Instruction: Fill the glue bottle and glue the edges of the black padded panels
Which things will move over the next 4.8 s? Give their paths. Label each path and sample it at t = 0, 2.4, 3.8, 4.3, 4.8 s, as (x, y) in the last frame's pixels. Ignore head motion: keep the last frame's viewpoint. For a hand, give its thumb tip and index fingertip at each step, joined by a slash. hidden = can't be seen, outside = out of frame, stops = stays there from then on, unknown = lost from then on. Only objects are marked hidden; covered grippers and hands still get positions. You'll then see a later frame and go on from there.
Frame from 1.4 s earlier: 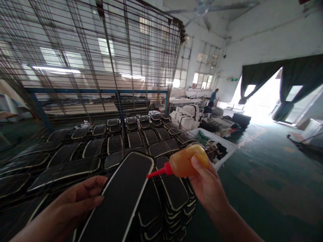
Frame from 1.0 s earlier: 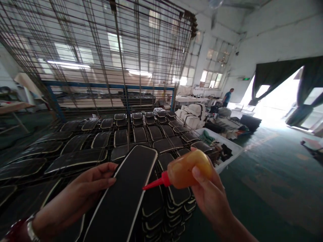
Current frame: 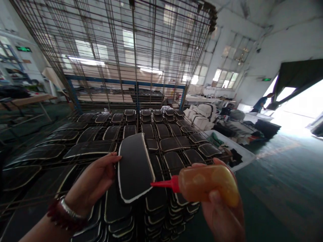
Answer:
amber glue bottle with red nozzle: (205, 184) (168, 175) (222, 159) (217, 162) (208, 172)
black padded panel with white edging: (135, 167) (150, 149) hidden hidden (145, 182)
left hand: (122, 160)/(125, 156) (161, 165)/(154, 161) unknown
right hand: (213, 189)/(217, 163) (180, 167)/(171, 162) (230, 155)/(227, 148) (226, 158)/(222, 154) (217, 170)/(216, 159)

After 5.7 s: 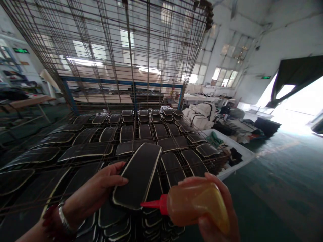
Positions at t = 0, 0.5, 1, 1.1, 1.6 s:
amber glue bottle with red nozzle: (195, 204) (199, 163) (196, 153) (193, 157) (194, 165)
black padded panel with white edging: (139, 176) (142, 179) (152, 181) stops
left hand: (131, 182)/(139, 166) (136, 185)/(141, 171) (147, 192)/(150, 178) (148, 191)/(150, 177) (147, 188)/(150, 174)
right hand: (207, 214)/(209, 177) (205, 164)/(210, 153) (201, 152)/(206, 145) (198, 156)/(204, 146) (199, 167)/(206, 150)

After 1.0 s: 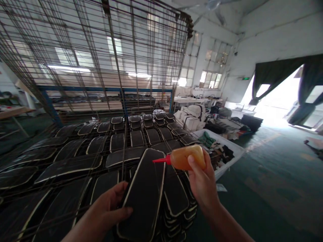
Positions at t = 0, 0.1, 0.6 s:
amber glue bottle with red nozzle: (186, 158) (184, 162) (185, 171)
right hand: (191, 156)/(196, 148) (188, 161)/(194, 150) (189, 173)/(196, 154)

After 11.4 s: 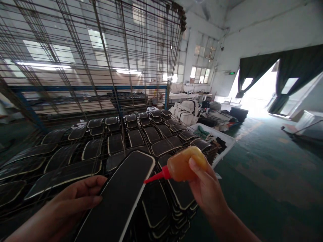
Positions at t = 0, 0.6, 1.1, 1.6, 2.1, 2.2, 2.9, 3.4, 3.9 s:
amber glue bottle with red nozzle: (185, 165) (178, 186) (180, 195) (193, 189) (191, 191) (196, 181) (223, 129) (172, 186) (173, 181)
black padded panel with white edging: hidden (113, 209) (107, 196) (119, 180) (123, 177) (122, 176) (118, 159) (135, 156) (138, 172)
right hand: (191, 160)/(191, 151) (184, 184)/(184, 160) (189, 195)/(188, 164) (200, 191)/(205, 164) (198, 194)/(203, 165) (201, 185)/(209, 161) (236, 124)/(229, 118) (182, 177)/(175, 170) (180, 172)/(171, 168)

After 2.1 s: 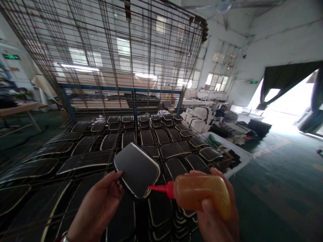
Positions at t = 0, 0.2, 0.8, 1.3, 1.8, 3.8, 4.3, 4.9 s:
amber glue bottle with red nozzle: (200, 193) (206, 184) (239, 139) (181, 186) (182, 181) (223, 164) (214, 172) (201, 185)
black padded panel with white edging: (136, 169) (136, 168) (133, 153) (148, 153) (149, 168) hidden hidden (145, 191)
left hand: (122, 174)/(121, 170) (122, 174)/(121, 169) (132, 165)/(130, 160) (151, 163)/(148, 164) (154, 180)/(147, 174) unknown
right hand: (207, 195)/(214, 171) (211, 187)/(221, 168) (254, 135)/(246, 129) (192, 179)/(184, 172) (191, 174)/(181, 169) (232, 161)/(229, 154) (222, 169)/(221, 161) (209, 184)/(210, 166)

